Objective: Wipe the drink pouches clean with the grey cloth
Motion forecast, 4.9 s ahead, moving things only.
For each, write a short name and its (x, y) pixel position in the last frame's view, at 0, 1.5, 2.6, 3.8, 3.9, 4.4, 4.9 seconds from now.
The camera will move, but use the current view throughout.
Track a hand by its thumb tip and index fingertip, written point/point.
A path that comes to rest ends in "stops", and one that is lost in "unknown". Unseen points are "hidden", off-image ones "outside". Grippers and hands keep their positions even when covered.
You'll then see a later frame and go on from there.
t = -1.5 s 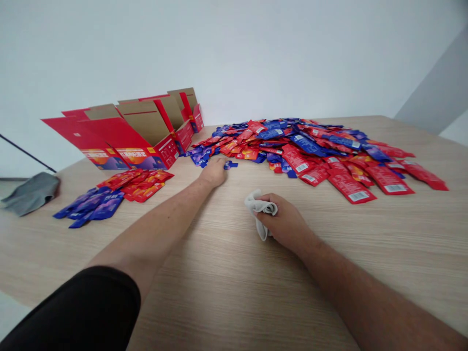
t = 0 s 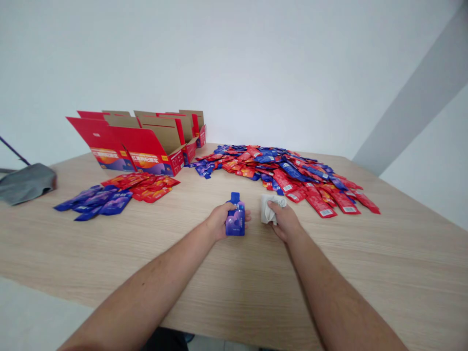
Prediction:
purple drink pouch: (235, 217) (238, 236) (237, 229) (237, 231) (237, 230) (236, 234) (238, 234)
light grey wiping cloth: (271, 208) (245, 225) (249, 218) (246, 223) (248, 221) (245, 226) (250, 218)
left hand: (237, 208)/(243, 207) (237, 204)/(254, 214) (238, 204)/(254, 215) (238, 204)/(252, 214) (238, 204)/(253, 214) (238, 203)/(256, 215) (238, 205)/(259, 217)
right hand: (266, 198)/(264, 198) (249, 236)/(239, 222) (250, 233)/(242, 219) (248, 236)/(240, 221) (248, 235)/(241, 221) (248, 237)/(240, 223) (250, 228)/(244, 215)

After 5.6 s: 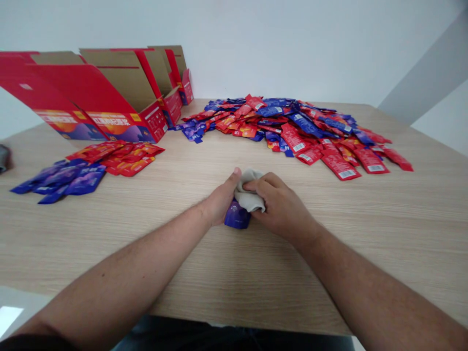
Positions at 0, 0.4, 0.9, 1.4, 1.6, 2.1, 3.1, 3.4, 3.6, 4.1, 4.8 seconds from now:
purple drink pouch: (238, 209) (240, 206) (240, 207) (242, 205) (242, 205) (241, 205) (241, 206) (241, 206) (240, 204) (235, 210) (235, 195)
light grey wiping cloth: (249, 191) (253, 185) (255, 184) (260, 179) (261, 179) (260, 178) (258, 181) (258, 180) (261, 178) (247, 195) (242, 201)
left hand: (236, 170)/(262, 183) (238, 170)/(263, 186) (237, 171)/(259, 196) (238, 169)/(259, 190) (239, 169)/(260, 194) (237, 171)/(259, 195) (239, 168)/(260, 194) (239, 169)/(260, 195) (238, 169)/(260, 193) (236, 167)/(258, 183) (232, 165)/(252, 176)
right hand: (253, 199)/(244, 184) (255, 197)/(247, 182) (259, 193)/(251, 179) (263, 186)/(257, 173) (260, 189)/(253, 176) (261, 191)/(252, 177) (259, 192)/(252, 179) (260, 192)/(252, 177) (261, 190)/(253, 178) (253, 203)/(243, 189) (244, 214)/(235, 200)

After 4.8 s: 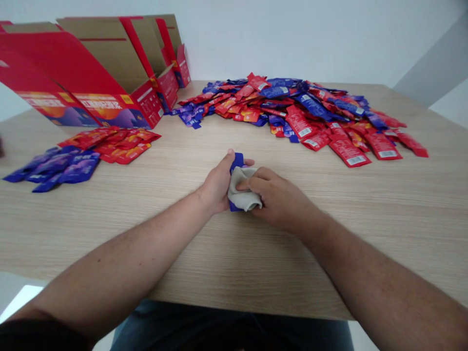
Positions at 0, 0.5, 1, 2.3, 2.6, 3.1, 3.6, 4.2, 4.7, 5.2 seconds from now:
purple drink pouch: (235, 183) (235, 181) (238, 177) (238, 179) (237, 177) (240, 191) (238, 196) (240, 194) (240, 194) (235, 190)
light grey wiping cloth: (243, 189) (240, 194) (245, 199) (242, 207) (241, 200) (250, 180) (248, 180) (254, 173) (255, 173) (251, 184)
left hand: (232, 151)/(253, 163) (232, 149)/(252, 164) (232, 146)/(251, 163) (231, 147)/(252, 163) (232, 147)/(253, 164) (237, 151)/(264, 163) (237, 152)/(265, 164) (239, 153)/(265, 166) (239, 154)/(260, 170) (240, 151)/(253, 165)
right hand: (245, 202)/(235, 188) (245, 211)/(234, 197) (247, 213)/(236, 200) (246, 214)/(234, 204) (246, 210)/(234, 198) (251, 196)/(242, 181) (252, 192)/(242, 176) (255, 187)/(245, 172) (257, 187)/(247, 172) (254, 197)/(244, 186)

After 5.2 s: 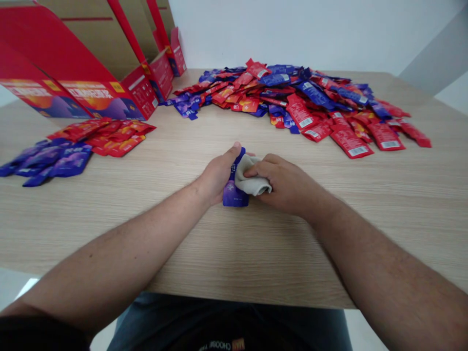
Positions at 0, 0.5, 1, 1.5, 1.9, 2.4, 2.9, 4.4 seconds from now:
light grey wiping cloth: (251, 175) (250, 172) (244, 180) (251, 165) (252, 165) (254, 161) (257, 162) (265, 153)
left hand: (239, 141)/(252, 156) (238, 141)/(253, 156) (238, 141)/(256, 157) (232, 139)/(261, 153) (233, 140)/(267, 155) (237, 141)/(264, 159) (237, 142)/(264, 162) (241, 137)/(260, 170)
right hand: (254, 189)/(243, 178) (251, 188)/(242, 175) (249, 191)/(238, 177) (251, 183)/(242, 166) (252, 181)/(244, 163) (255, 176)/(247, 159) (260, 174)/(251, 157) (264, 167)/(256, 152)

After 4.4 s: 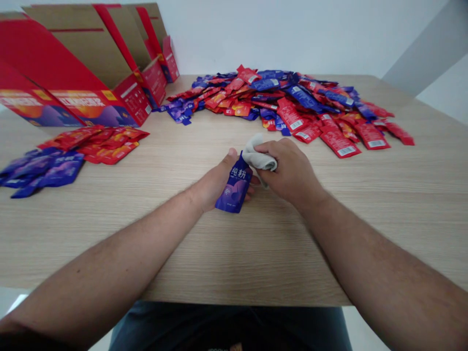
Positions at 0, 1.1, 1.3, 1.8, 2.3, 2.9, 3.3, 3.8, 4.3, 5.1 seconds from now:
purple drink pouch: (235, 185) (230, 185) (230, 186) (227, 179) (225, 177) (234, 177) (237, 181) (237, 186) (231, 185) (236, 188)
light grey wiping cloth: (258, 156) (235, 191) (238, 182) (245, 192) (242, 183) (244, 171) (250, 163) (250, 164) (238, 190) (255, 159)
left hand: (234, 142)/(254, 173) (227, 140)/(255, 158) (231, 141)/(251, 157) (234, 154)/(239, 157) (236, 154)/(239, 156) (228, 139)/(253, 152) (231, 146)/(259, 160) (233, 146)/(259, 163) (229, 139)/(254, 160) (234, 144)/(257, 166)
right hand: (257, 170)/(249, 155) (242, 199)/(229, 185) (242, 202)/(228, 187) (250, 200)/(241, 194) (243, 199)/(233, 188) (246, 185)/(237, 170) (249, 181)/(241, 166) (252, 178)/(243, 161) (242, 202)/(231, 190) (256, 176)/(246, 162)

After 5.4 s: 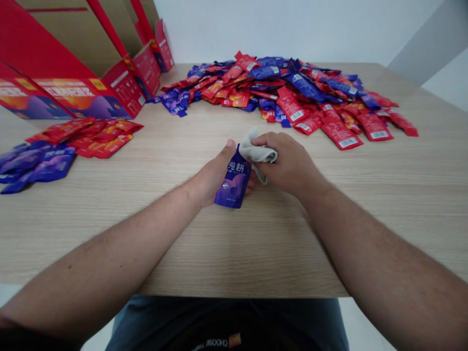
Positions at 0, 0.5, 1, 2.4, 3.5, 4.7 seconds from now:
purple drink pouch: (234, 180) (232, 185) (229, 179) (228, 177) (228, 179) (227, 193)
light grey wiping cloth: (257, 151) (249, 156) (238, 179) (243, 200) (248, 196) (233, 189)
left hand: (232, 136)/(255, 162) (232, 135)/(254, 160) (224, 129)/(250, 150) (238, 149)/(237, 159) (238, 153)/(239, 161) (230, 128)/(251, 156)
right hand: (255, 163)/(247, 152) (250, 171)/(241, 157) (242, 195)/(228, 182) (247, 203)/(238, 198) (253, 203)/(242, 198) (239, 198)/(225, 188)

